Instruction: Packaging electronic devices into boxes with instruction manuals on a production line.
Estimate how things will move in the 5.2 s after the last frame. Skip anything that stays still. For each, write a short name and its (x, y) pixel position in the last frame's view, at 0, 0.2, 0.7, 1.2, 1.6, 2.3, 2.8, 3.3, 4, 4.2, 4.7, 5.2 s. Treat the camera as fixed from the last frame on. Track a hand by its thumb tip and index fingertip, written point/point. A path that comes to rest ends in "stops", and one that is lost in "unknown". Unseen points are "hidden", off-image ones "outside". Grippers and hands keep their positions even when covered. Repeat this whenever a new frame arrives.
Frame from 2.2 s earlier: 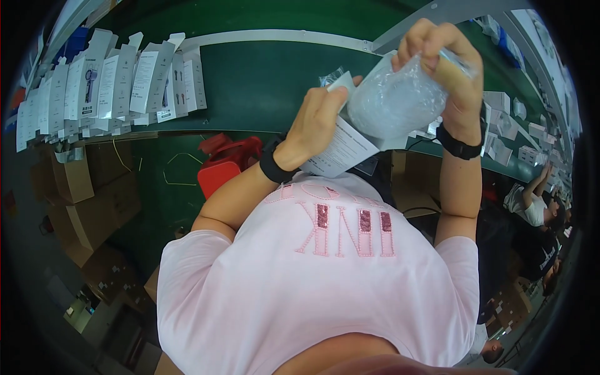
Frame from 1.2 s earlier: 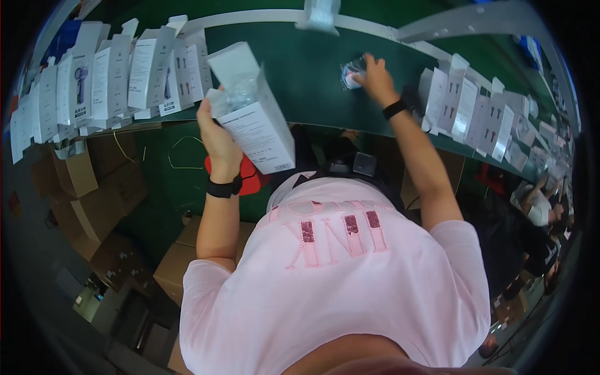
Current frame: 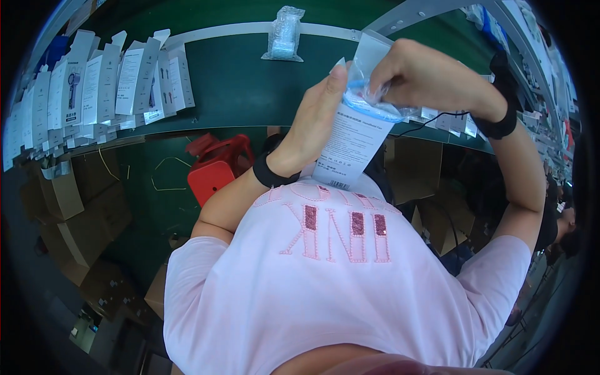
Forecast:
white product box: (354, 141) (354, 145) (357, 154) (357, 136) (355, 124) (321, 106) (303, 87) (523, 170) (493, 130) (506, 138) stops
bubble-wrapped device: (285, 35) (285, 35) (285, 35) (285, 35) (285, 35) (285, 35) (285, 35) (282, 30) (455, 99) (470, 115) (486, 150) (460, 165)
left hand: (333, 66)/(364, 85) (341, 71)/(367, 88) (363, 85)/(378, 95) (364, 122)/(366, 94) (353, 101)/(345, 69) (314, 91)/(310, 50) (300, 84)/(311, 40) (294, 49)/(260, 26) (451, 133)/(437, 109) (457, 154)/(451, 114) (449, 173)/(446, 132) (435, 87)/(408, 59)
right hand: (385, 97)/(385, 97) (373, 97)/(376, 97) (375, 164)/(361, 155) (380, 100)/(367, 71) (380, 95)/(365, 80) (339, 91)/(330, 52) (320, 93)/(353, 40) (513, 186)/(527, 190) (492, 143)/(501, 146) (521, 141)/(530, 144) (499, 167)/(514, 162) (470, 145)/(464, 131)

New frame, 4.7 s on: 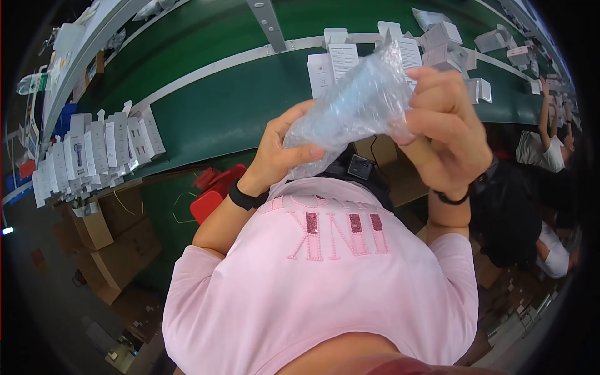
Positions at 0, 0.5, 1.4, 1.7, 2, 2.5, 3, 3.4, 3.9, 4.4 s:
bubble-wrapped device: (352, 108) (393, 144) (371, 148) (359, 95) (254, 37) (156, 98) (207, 122) (182, 111) hidden hidden
white product box: (344, 60) (347, 78) (250, 121) (265, 134) (235, 135) (206, 144) (208, 141) (188, 133) (195, 137) (188, 143)
small clear accessory bag: hidden hidden (269, 73) (269, 73) (269, 73) (269, 73) (269, 73) (274, 80) (162, 95) (164, 96)
left hand: (320, 161)/(327, 110) (357, 63)/(322, 47) (245, 91)/(275, 101) (258, 95)/(273, 100) (235, 99)/(249, 78) (196, 108)/(215, 106) (193, 125)/(207, 111) (166, 113)/(183, 101) (175, 97)/(203, 101) (166, 100)/(200, 101)
right hand: (392, 123)/(410, 99) (405, 113)/(396, 99) (388, 110)/(375, 111) (393, 57)/(379, 52) outside (167, 72)/(172, 48) (248, 91)/(251, 82) (280, 66)/(284, 66) (161, 69)/(165, 65) (157, 81)/(164, 78)

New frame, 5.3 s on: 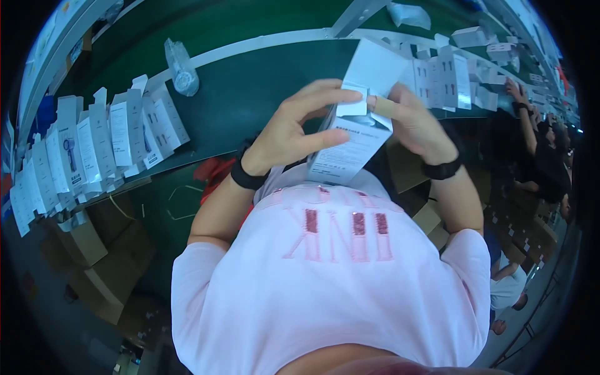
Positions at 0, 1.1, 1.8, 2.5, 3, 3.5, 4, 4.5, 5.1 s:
white product box: (349, 141) (409, 136) (485, 106) hidden hidden hidden hidden hidden hidden
bubble-wrapped device: (410, 15) (410, 15) (375, 10) (477, 65) (449, 85) (443, 132) (438, 133) (433, 128) (472, 79)
white product box: (382, 77) (382, 77) (382, 77) hidden hidden (365, 82) (336, 91) (340, 121) (404, 119)
left hand: (339, 136)/(347, 96) (403, 118)/(410, 99) (356, 19)/(348, 0) (464, 99)/(450, 57) (447, 143)/(435, 100) (379, 71)/(351, 61) (348, 74)/(323, 46) (356, 85)/(353, 96) (417, 159)/(400, 63)
right hand: (370, 96)/(363, 64) (417, 134)/(422, 109) (485, 106)/(499, 110) (521, 102)/(536, 87) (493, 140)/(525, 80) (451, 106)/(439, 100) (443, 109)/(432, 100) (435, 103)/(422, 92) (525, 73)/(516, 52)

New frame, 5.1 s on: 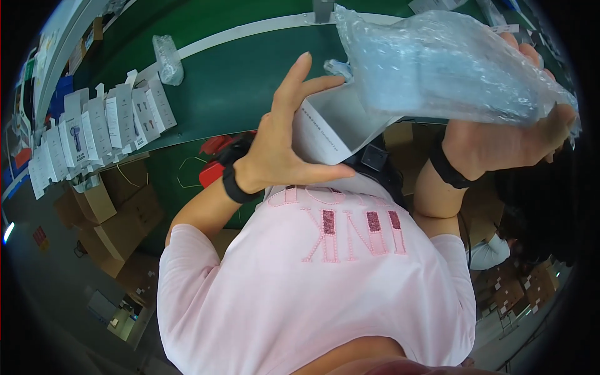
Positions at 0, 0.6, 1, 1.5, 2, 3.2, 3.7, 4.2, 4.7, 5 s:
bubble-wrapped device: (445, 73) (131, 151) (176, 108) (198, 91) hidden hidden hidden hidden hidden hidden
white product box: (336, 127) (273, 149) (264, 128) (241, 127) (283, 156) (298, 146) (471, 149) (538, 151) (506, 75) hidden
small clear accessory bag: (337, 68) (337, 68) (337, 68) (339, 48) (290, 109) hidden hidden hidden hidden hidden
white product box: (434, 2) (434, 2) (434, 2) (434, 2) (434, 2) (434, 2) (434, 2) (301, 24) (378, 62) (365, 71)
left hand: (347, 179)/(302, 55) (231, 91)/(265, 77) (231, 115)/(248, 95) (192, 82)/(230, 79) (240, 83)/(288, 89) (290, 127)/(300, 89) (368, 3)/outside (379, 36)/(363, 15) (422, 73)/(425, 21) (407, 83)/(391, 22)
right hand: (547, 75)/(529, 30) (278, 62)/(246, 51) (260, 136)/(243, 121) (341, 60)/(341, 48) (297, 120)/(287, 111) (314, 150)/(303, 115) (477, 173)/(519, 152) (544, 152)/(557, 167) (508, 84)/(514, 82) unknown

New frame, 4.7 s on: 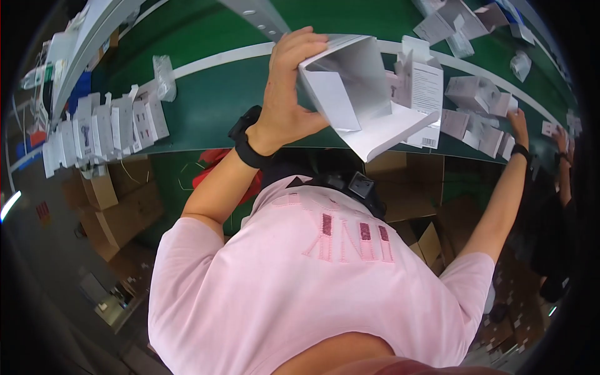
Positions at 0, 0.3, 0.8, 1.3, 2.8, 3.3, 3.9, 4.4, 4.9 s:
white product box: (349, 89) (283, 109) (193, 128) (179, 123) (190, 92) stops
small clear accessory bag: hidden hidden hidden hidden (267, 62) (250, 74) stops
white product box: (441, 23) (441, 23) (441, 23) (441, 23) (378, 20) (316, 97) (320, 89) stops
white product box: hidden hidden hidden hidden hidden outside (416, 1) (333, 98) (326, 97)
left hand: (346, 103)/(327, 46) (315, 115)/(263, 62) (249, 136)/(228, 97) (213, 131)/(208, 106) (297, 101)/(295, 70) (305, 114)/(295, 89) (321, 105)/(309, 80) (324, 129)/(322, 95) outside
right hand: (507, 115)/(515, 113) (533, 88)/(549, 83) (267, 151)/(253, 137) (226, 129)/(223, 120) (389, 4)/(405, 5) (362, 47)/(378, 25) outside (363, 70)/(365, 70) (364, 18)/(373, 11)

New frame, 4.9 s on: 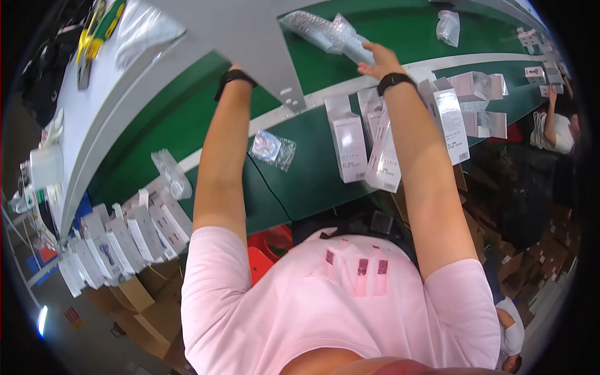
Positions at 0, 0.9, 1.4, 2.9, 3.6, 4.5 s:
bubble-wrapped device: (354, 45) (277, 169) (130, 350) (104, 343) (117, 329) (176, 54)
bubble-wrapped device: (311, 30) (189, 170) (168, 288) (170, 285) (155, 290) hidden
left hand: (262, 51)/(250, 29) (223, 168)/(213, 151) (211, 244)/(181, 227) (187, 276)/(212, 230) (175, 263)/(194, 246) (187, 248)/(198, 233)
right hand: (354, 58)/(358, 48) (374, 91)/(393, 74) (248, 273)/(209, 271) (189, 287)/(170, 285) (167, 282)/(124, 229) (198, 32)/(199, 34)

